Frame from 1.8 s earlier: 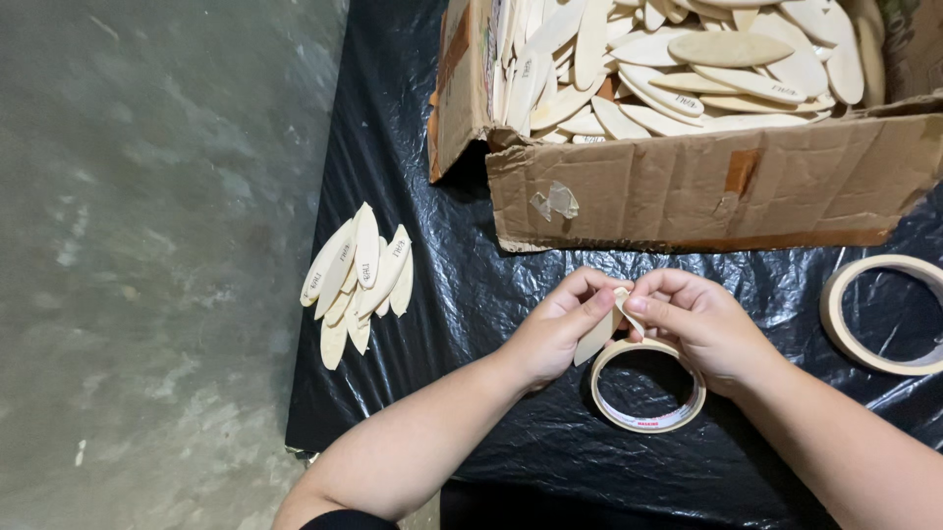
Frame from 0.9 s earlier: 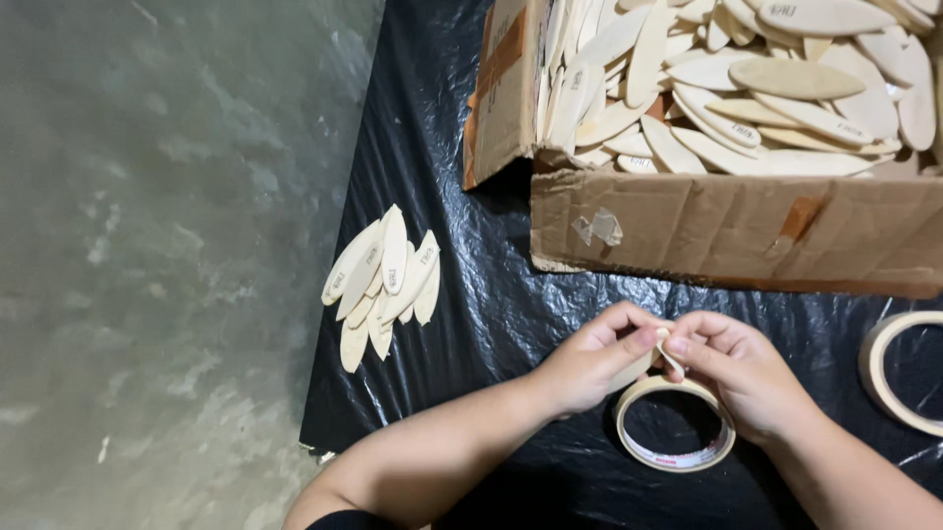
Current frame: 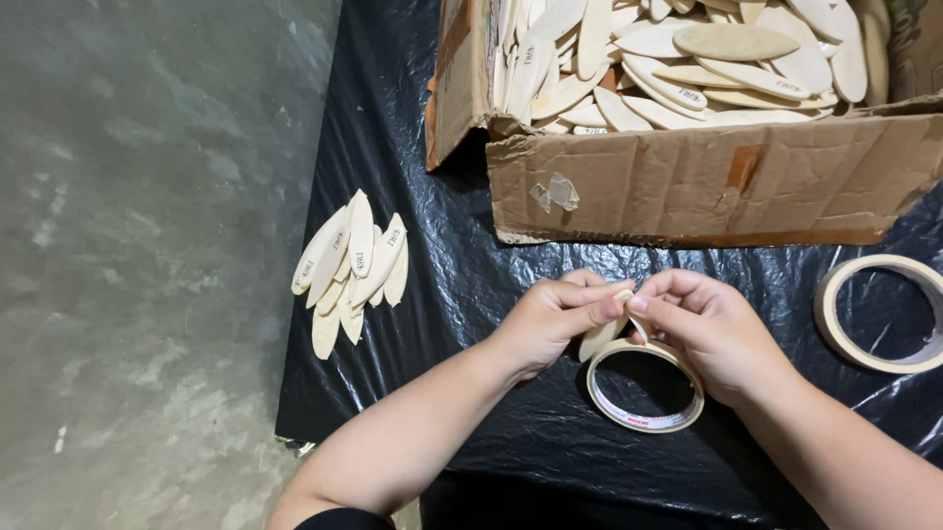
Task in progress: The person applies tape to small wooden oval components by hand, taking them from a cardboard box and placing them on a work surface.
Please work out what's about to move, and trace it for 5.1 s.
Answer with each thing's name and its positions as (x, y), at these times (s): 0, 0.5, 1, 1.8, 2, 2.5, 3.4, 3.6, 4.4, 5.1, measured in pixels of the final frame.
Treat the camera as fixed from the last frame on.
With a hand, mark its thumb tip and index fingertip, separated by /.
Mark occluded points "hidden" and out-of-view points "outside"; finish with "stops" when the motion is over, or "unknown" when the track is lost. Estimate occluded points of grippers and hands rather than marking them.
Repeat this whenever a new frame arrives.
small wooden oval piece: (604, 328) (604, 330) (601, 328) (589, 317) (596, 315) (610, 272) (613, 284) (612, 287) (618, 298) (605, 281)
masking tape roll: (645, 384) (644, 387) (646, 380) (636, 382) (639, 377) (699, 317) (674, 320) (676, 320) (677, 326) (661, 308)
left hand: (622, 306)/(628, 280) (617, 309)/(624, 281) (613, 316)/(618, 283) (609, 287)/(610, 267) (610, 289)/(617, 276) (607, 235)/(610, 215) (600, 257)/(607, 243) (598, 257)/(606, 245) (608, 266)/(615, 258) (593, 260)/(591, 242)
right hand: (631, 303)/(632, 303) (628, 306)/(626, 304) (621, 307)/(619, 305) (630, 320)/(652, 259) (630, 318)/(642, 281) (656, 290)/(639, 277) (658, 342)/(625, 278) (663, 344)/(625, 280) (664, 349)/(629, 283) (632, 348)/(640, 283)

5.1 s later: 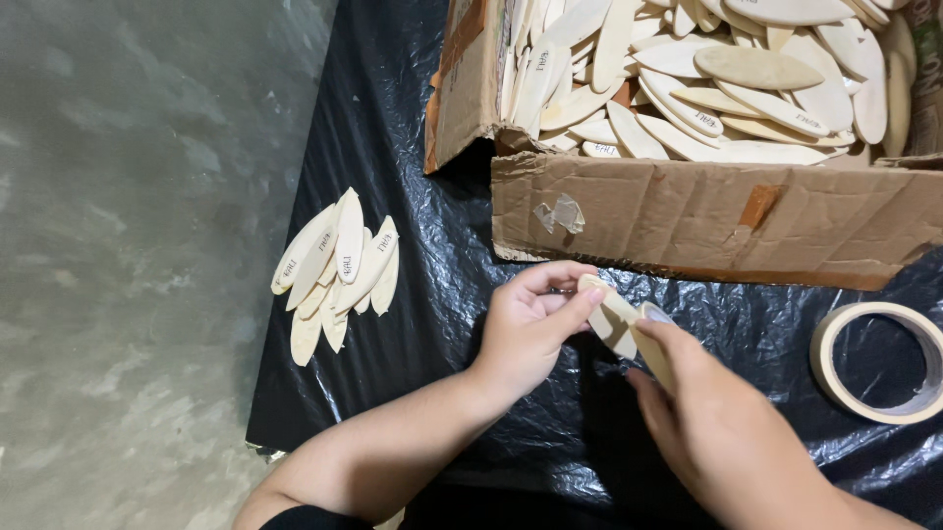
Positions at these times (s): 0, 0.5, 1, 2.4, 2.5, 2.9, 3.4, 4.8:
small wooden oval piece: (609, 318) (630, 322) (787, 286) (796, 297) (799, 300) (807, 300) (838, 312) (810, 313)
masking tape roll: (666, 353) (718, 357) (864, 365) (839, 353) (845, 352) (847, 353) (915, 374) (862, 369)
left hand: (598, 295)/(598, 275) (617, 309)/(611, 288) (818, 254)/(815, 226) (812, 292)/(810, 259) (817, 290)/(819, 271) (818, 285)/(819, 256) (837, 316)/(843, 296) (820, 305)/(818, 277)
right hand: (632, 391)/(646, 324) (693, 380)/(678, 328) (847, 367)/(817, 305) (814, 361)/(805, 298) (809, 355)/(792, 301) (821, 367)/(806, 304) (850, 393)/(839, 324) (816, 385)/(800, 317)

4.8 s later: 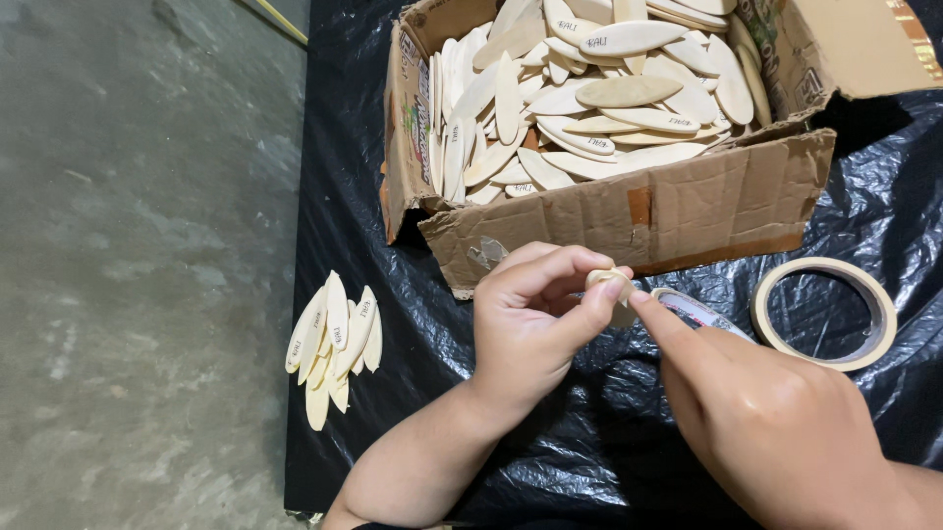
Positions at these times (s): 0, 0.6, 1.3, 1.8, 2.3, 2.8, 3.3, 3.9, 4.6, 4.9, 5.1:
small wooden oval piece: (613, 294) (603, 284) (611, 278) (621, 308) (613, 291) (613, 294) (601, 277) (560, 258) (577, 276) (584, 284) (591, 295)
masking tape roll: (700, 328) (686, 312) (721, 303) (715, 321) (711, 317) (708, 322) (686, 299) (665, 264) (705, 302) (701, 305) (704, 316)
left hand: (617, 288)/(610, 267) (609, 282)/(586, 222) (607, 275)/(586, 229) (621, 275)/(592, 270) (626, 282)/(590, 271) (624, 281)/(588, 271) (619, 270)/(589, 250) (556, 243)/(517, 235) (574, 266)/(530, 253) (582, 274)/(540, 260) (599, 288)/(557, 274)
right hand: (675, 350)/(640, 297) (663, 333)/(633, 281) (656, 324)/(620, 269) (685, 341)/(653, 296) (676, 338)/(635, 292) (678, 337)/(637, 289) (643, 334)/(621, 278) (658, 297)/(646, 243) (744, 316)/(651, 281) (749, 322)/(646, 280) (742, 335)/(650, 289)

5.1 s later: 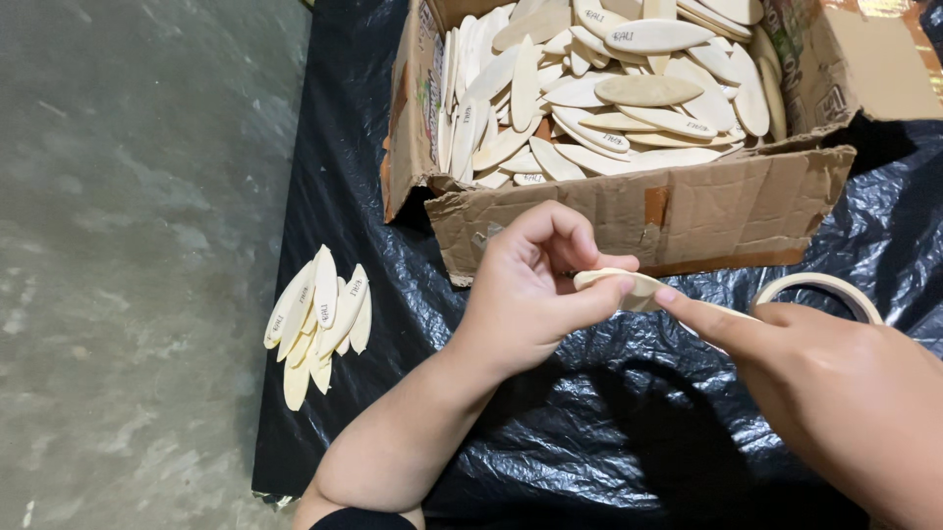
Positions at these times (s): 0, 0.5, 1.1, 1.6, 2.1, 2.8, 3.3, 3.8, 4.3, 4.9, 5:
small wooden oval piece: (622, 289) (623, 284) (623, 285) (611, 350) (634, 307) (659, 327) (675, 332) (664, 325) (654, 312) (643, 292) (641, 299)
masking tape roll: (722, 321) (726, 319) (719, 341) (696, 343) (714, 328) (740, 345) (749, 352) (745, 343) (728, 329) (730, 328) (726, 352)
left hand: (630, 283)/(588, 264) (629, 279)/(583, 259) (626, 266)/(623, 233) (608, 346)/(609, 332) (628, 316)/(629, 318) (652, 345)/(690, 315) (667, 336)/(702, 331) (659, 332)/(646, 371) (650, 311)/(619, 368) (640, 295)/(642, 345) (633, 303)/(656, 322)
right hand: (758, 343)/(670, 289) (765, 347)/(676, 287) (655, 340)/(686, 269) (641, 338)/(667, 346) (683, 340)/(684, 309) (781, 352)/(690, 329) (773, 361)/(699, 330) (737, 351)/(691, 321) (710, 342)/(681, 309) (716, 341)/(714, 266) (726, 337)/(708, 294)

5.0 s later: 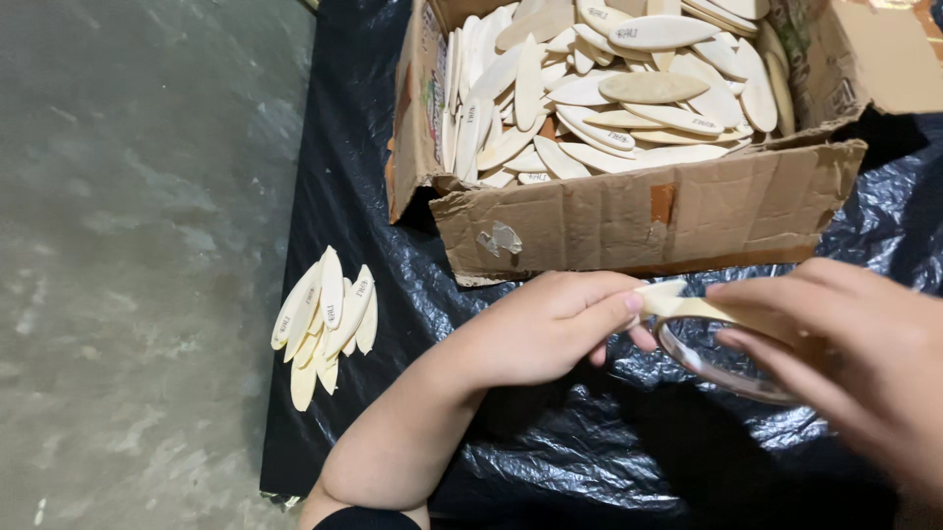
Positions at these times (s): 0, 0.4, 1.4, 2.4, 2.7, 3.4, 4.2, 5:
small wooden oval piece: (645, 297) (639, 361) (649, 310) (658, 337) (659, 332) (636, 302) (622, 288) (579, 258)
masking tape roll: (732, 350) (732, 377) (746, 290) (755, 317) (755, 312) (723, 310) (719, 247) (699, 276)
left hand: (637, 301)/(661, 320) (648, 369)/(683, 376) (634, 317)/(626, 352) (651, 336)/(701, 358) (668, 330)/(683, 363) (652, 299)/(643, 326) (643, 278)/(637, 299) (573, 204)/(621, 224)
right hand: (732, 335)/(713, 291) (700, 384)/(676, 366) (724, 308)/(704, 289) (743, 341)/(697, 308) (740, 341)/(698, 304) (680, 327)/(667, 289) (674, 262)/(665, 273) (674, 278)/(678, 263)

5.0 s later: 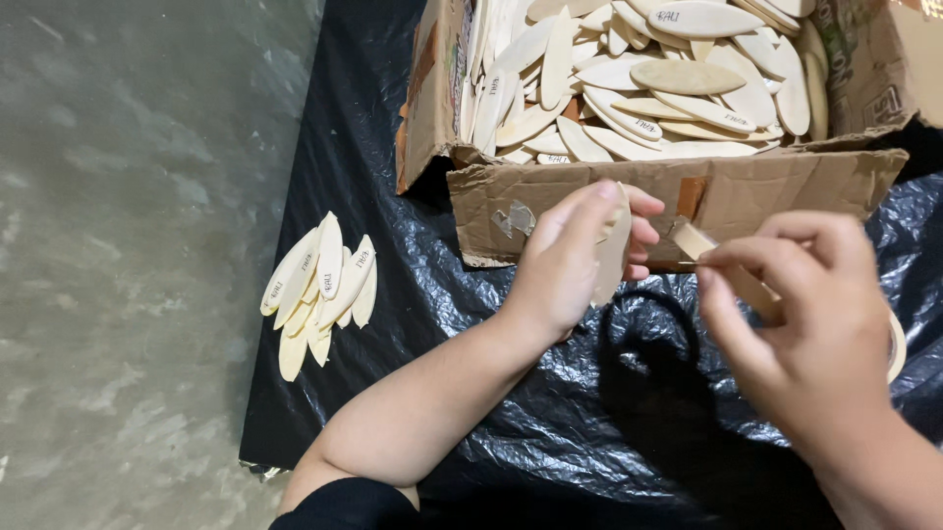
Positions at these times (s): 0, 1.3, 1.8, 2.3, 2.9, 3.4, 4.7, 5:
small wooden oval piece: (610, 244) (597, 209) (625, 234) (639, 256) (671, 293) (664, 295) (666, 284) (663, 285)
masking tape roll: (737, 274) (665, 255) (713, 263) (809, 476) (716, 430) (710, 425) (719, 360) (711, 354)
left hand: (612, 185)/(658, 212) (651, 207)/(651, 192) (693, 248)/(675, 218) (644, 211)/(675, 200) (677, 254)/(710, 210) (668, 253)/(696, 204) (671, 254)/(701, 218) (671, 253)/(694, 213)
right hand: (709, 274)/(716, 259) (804, 328)/(784, 330) (833, 316)/(930, 236) (788, 315)/(756, 253) (693, 317)/(686, 242) (684, 324)/(685, 247) (717, 326)/(766, 252) (700, 324)/(703, 263)

